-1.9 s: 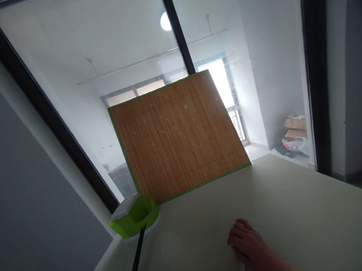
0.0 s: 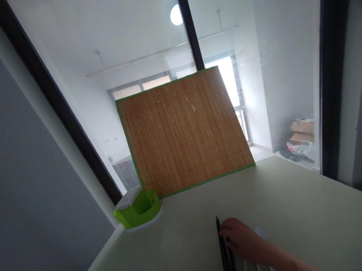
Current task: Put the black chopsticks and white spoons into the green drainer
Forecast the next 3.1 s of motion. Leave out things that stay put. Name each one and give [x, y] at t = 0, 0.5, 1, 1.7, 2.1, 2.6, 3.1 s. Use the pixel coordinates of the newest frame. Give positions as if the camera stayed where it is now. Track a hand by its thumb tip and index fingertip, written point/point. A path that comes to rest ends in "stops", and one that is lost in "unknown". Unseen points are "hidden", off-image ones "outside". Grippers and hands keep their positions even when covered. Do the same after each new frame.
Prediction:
green drainer: [139, 210] [139, 210] [139, 210] [154, 206] [162, 204] [220, 190] [226, 192]
right hand: [231, 244]/[220, 238] [221, 232]/[216, 228] [234, 232]/[226, 231] [252, 224]/[247, 220] [250, 221]/[246, 220] [251, 222]/[245, 222] [251, 224]/[246, 225]

